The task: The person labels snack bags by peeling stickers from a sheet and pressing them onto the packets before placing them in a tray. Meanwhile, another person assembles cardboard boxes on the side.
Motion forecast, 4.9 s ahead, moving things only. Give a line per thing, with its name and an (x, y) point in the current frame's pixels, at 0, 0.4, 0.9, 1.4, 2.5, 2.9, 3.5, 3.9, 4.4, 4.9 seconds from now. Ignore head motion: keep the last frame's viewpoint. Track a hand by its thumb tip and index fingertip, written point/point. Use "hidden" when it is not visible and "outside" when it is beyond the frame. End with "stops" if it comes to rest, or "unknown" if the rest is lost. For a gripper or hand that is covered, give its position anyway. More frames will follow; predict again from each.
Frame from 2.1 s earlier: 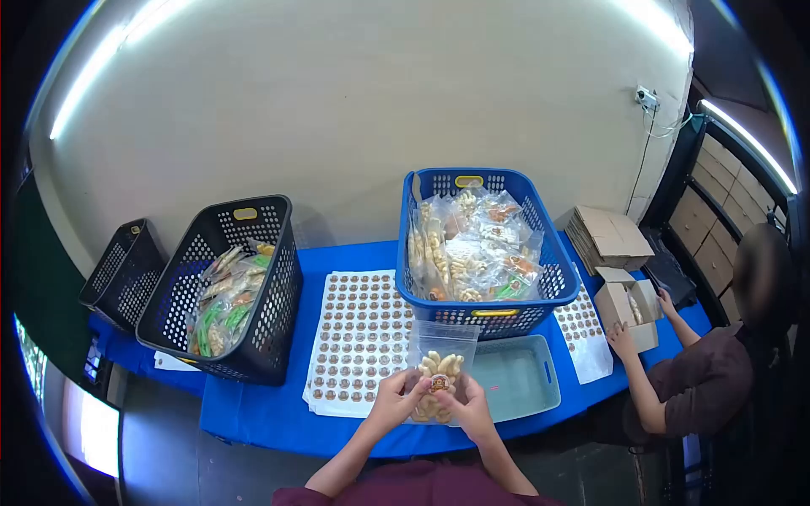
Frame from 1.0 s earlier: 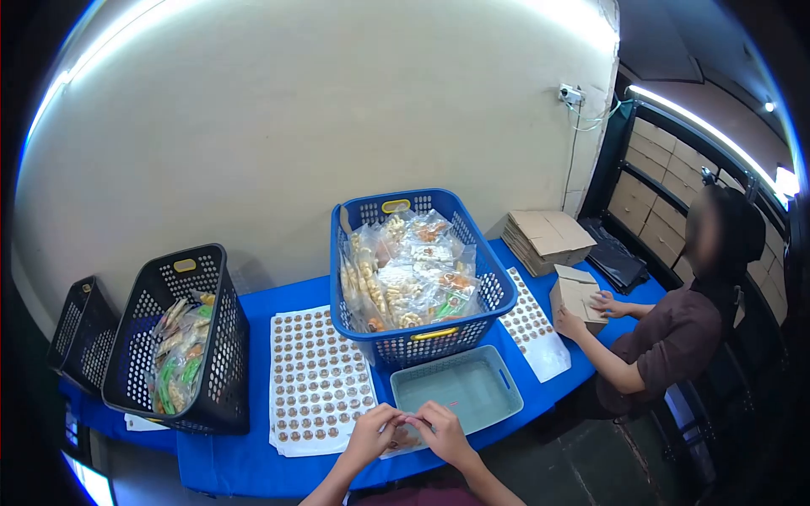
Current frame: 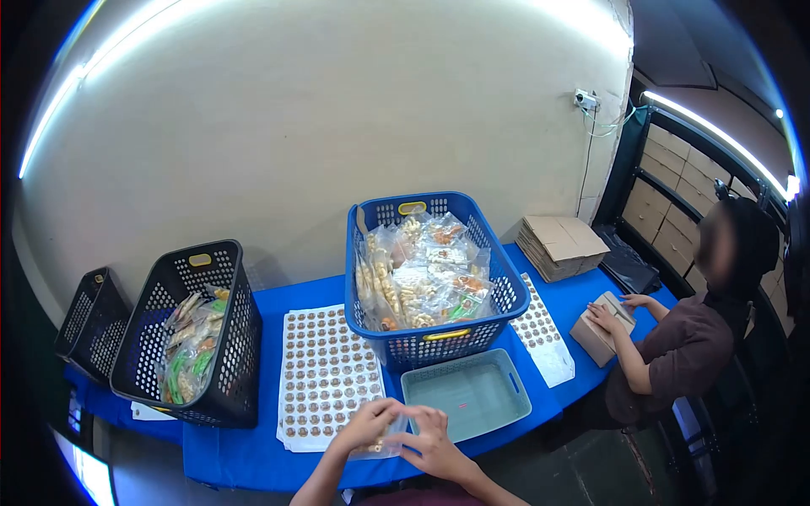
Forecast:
clear bag of curved cream snacks: (381, 436) (401, 430) (369, 415) (272, 389) (398, 406) (417, 394) (460, 401) (444, 355) (404, 242) (404, 242)
left hand: (398, 410)/(402, 412) (397, 425)/(394, 423) (360, 400)/(356, 404) (233, 367)/(250, 381) (394, 416)/(402, 415) (415, 420)/(418, 424) (455, 431)/(449, 440) (447, 388)/(447, 399) (408, 341)/(410, 336) (284, 395)/(283, 381)
right hand: (396, 447)/(392, 437) (404, 426)/(406, 423) (386, 426)/(392, 425) (409, 446)/(417, 447) (416, 437)/(416, 448) (441, 434)/(436, 444) (474, 440)/(470, 448) (490, 433)/(486, 433) (492, 437)/(490, 440) (434, 420)/(438, 429)

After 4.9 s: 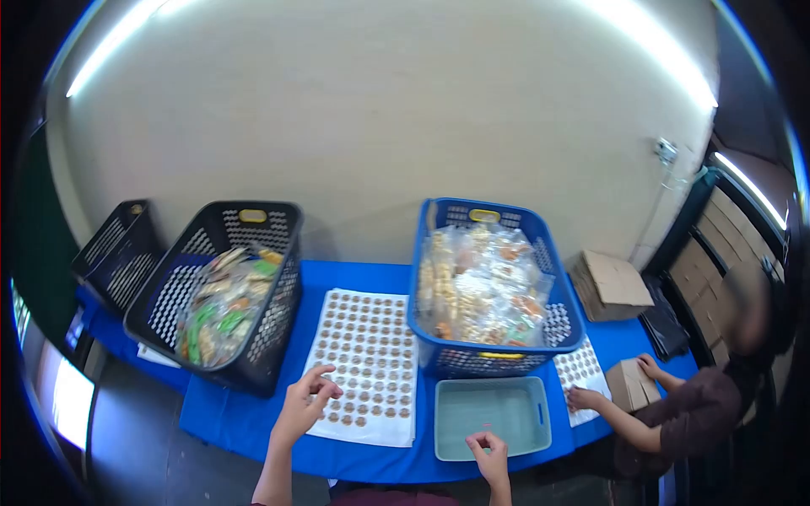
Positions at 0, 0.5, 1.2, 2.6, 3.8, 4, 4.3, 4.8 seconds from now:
clear bag of white oval snacks: (232, 321) (232, 321) (232, 321) (228, 331) (288, 403) (216, 369) (144, 336) (133, 348)
left hand: (330, 387)/(333, 371) (178, 346)/(183, 341) (242, 305)/(244, 304) (251, 327)/(253, 301) (294, 423)/(297, 409) (227, 392)/(227, 374) (137, 347)/(144, 335) (129, 363)/(138, 353)
right hand: (471, 438)/(472, 447) (367, 414)/(369, 401) (339, 436)/(345, 428) (319, 449)/(330, 442) (286, 449)/(298, 422) (308, 438)/(312, 428) (352, 433)/(362, 422) (354, 431)/(361, 423)

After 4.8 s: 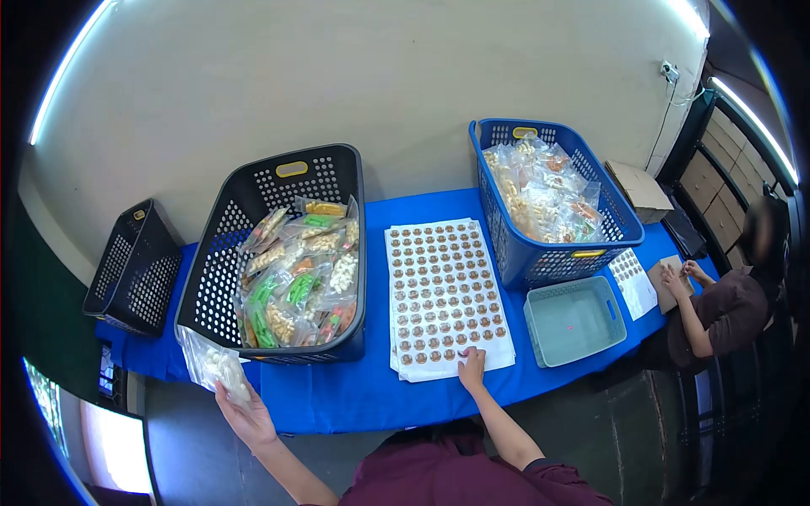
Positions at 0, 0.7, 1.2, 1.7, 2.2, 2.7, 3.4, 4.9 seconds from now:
clear bag of white oval snacks: (215, 366) (234, 356) (405, 347) (483, 336) (529, 305) (566, 302) (594, 311) (610, 309)
round brown sticker: (462, 353) (463, 358) (489, 335) (488, 348) (525, 320) (558, 318) (583, 327) (593, 320)
left hand: (215, 388)/(219, 368) (232, 382)/(232, 358) (394, 364)/(403, 347) (473, 347)/(476, 347) (519, 323)/(514, 320) (555, 323)/(550, 321) (584, 330)/(574, 326) (591, 322)/(584, 309)
right hand: (460, 364)/(466, 353) (461, 372)/(461, 361) (496, 339)/(495, 335) (497, 346)/(497, 332) (537, 315)/(540, 301) (565, 314)/(575, 299) (589, 311)/(587, 310) (602, 313)/(599, 311)

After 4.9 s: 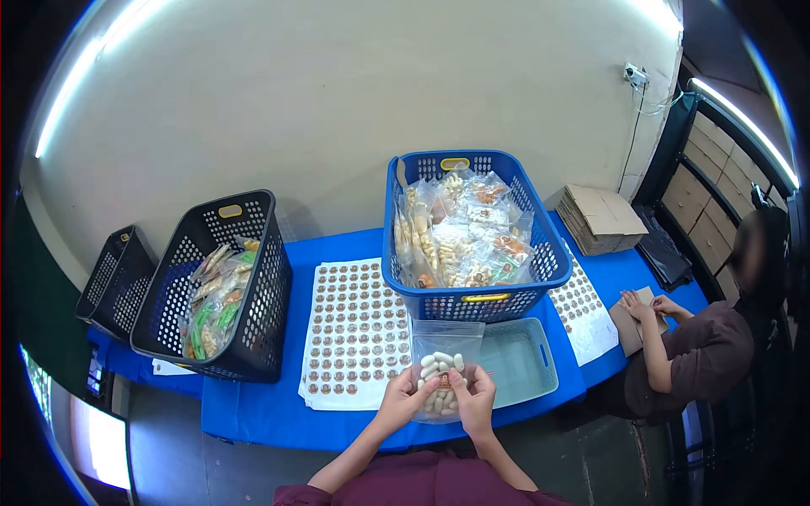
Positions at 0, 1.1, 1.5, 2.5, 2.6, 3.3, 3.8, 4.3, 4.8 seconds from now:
clear bag of white oval snacks: (444, 373) (427, 367) (430, 366) (418, 368) (417, 369) (419, 387) (393, 384) (390, 396) (395, 416)
round brown sticker: (444, 379) (428, 376) (431, 372) (416, 377) (416, 375) (420, 393) (390, 394) hidden hidden
left hand: (435, 382)/(436, 365) (423, 378)/(419, 360) (424, 374)/(425, 363) (409, 381)/(411, 371) (408, 382)/(413, 375) (400, 371)/(405, 366) (363, 353)/(372, 359) (384, 371)/(385, 370) (392, 387)/(392, 384)
right hand: (452, 373)/(453, 370) (433, 372)/(435, 362) (439, 364)/(440, 360) (416, 382)/(425, 362) (417, 382)/(425, 362) (426, 387)/(427, 381) (394, 403)/(408, 382) (408, 407)/(407, 389) (397, 393)/(394, 389)

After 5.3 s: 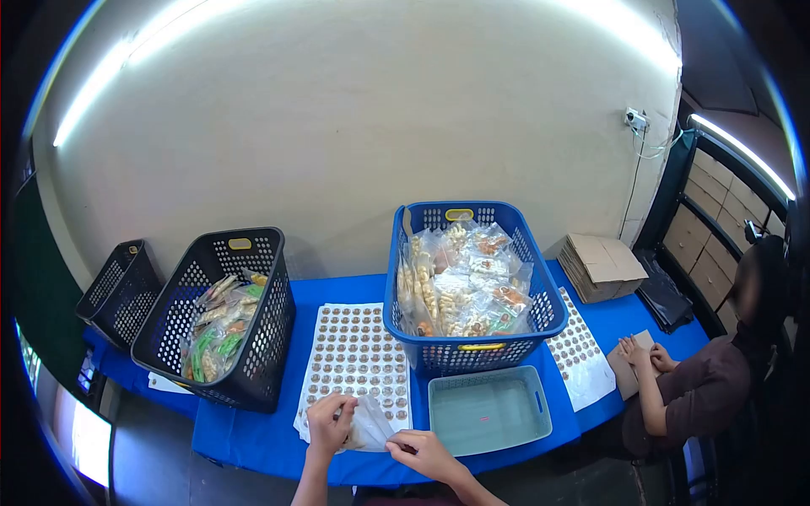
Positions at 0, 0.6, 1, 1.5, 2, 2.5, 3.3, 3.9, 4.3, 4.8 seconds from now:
clear bag of white oval snacks: (368, 425) (406, 453) (413, 450) (423, 426) (391, 406) (359, 372) (536, 438) (456, 435) (415, 442) (433, 382)
round brown sticker: hidden hidden hidden hidden hidden hidden (551, 440) (460, 441) (412, 449) (430, 393)
left hand: (356, 402)/(354, 405) (413, 414)/(418, 425) (429, 425)/(432, 428) (433, 433)/(436, 428) (386, 387)/(382, 393) (352, 329)/(361, 343) (496, 426)/(515, 433) (449, 439)/(456, 436) (406, 448)/(407, 439) (329, 443)/(334, 426)
right hand: (390, 446)/(391, 445) (414, 459)/(416, 446) (423, 444)/(422, 435) (443, 435)/(448, 434) (403, 439)/(413, 440) (454, 446)/(459, 454) (558, 475)/(554, 462) (470, 463)/(461, 462) (422, 458)/(415, 449) (431, 396)/(422, 392)

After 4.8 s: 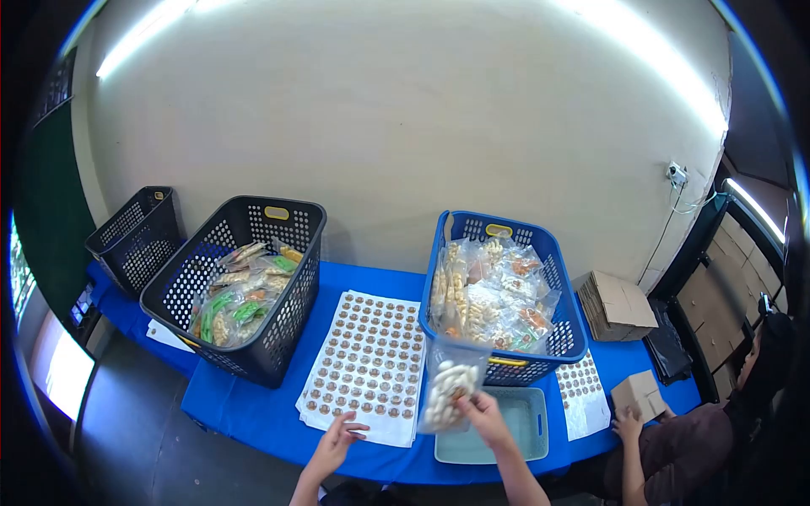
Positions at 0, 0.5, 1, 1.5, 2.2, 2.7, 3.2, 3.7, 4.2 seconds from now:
clear bag of white oval snacks: (452, 387) (532, 322) (503, 330) stops
clear bag of curved tan snacks: (220, 328) (220, 328) (220, 328) (220, 328) (221, 337) (230, 269) (241, 364) (188, 344) (159, 354)
left hand: (349, 431)/(353, 415) (291, 422)/(299, 408) (222, 390)/(229, 382) (204, 284)/(211, 278) (227, 341)/(238, 341) (208, 249)/(211, 247) (226, 337)/(232, 318) (187, 354)/(192, 345) (155, 362)/(159, 353)
right hand: (460, 400)/(451, 394) (543, 336)/(531, 324) (509, 360)/(512, 350) (386, 425)/(384, 422) (360, 422)/(359, 418) (324, 418)/(321, 415) (263, 403)/(268, 399) (339, 410)/(345, 407) (340, 423)/(354, 413)

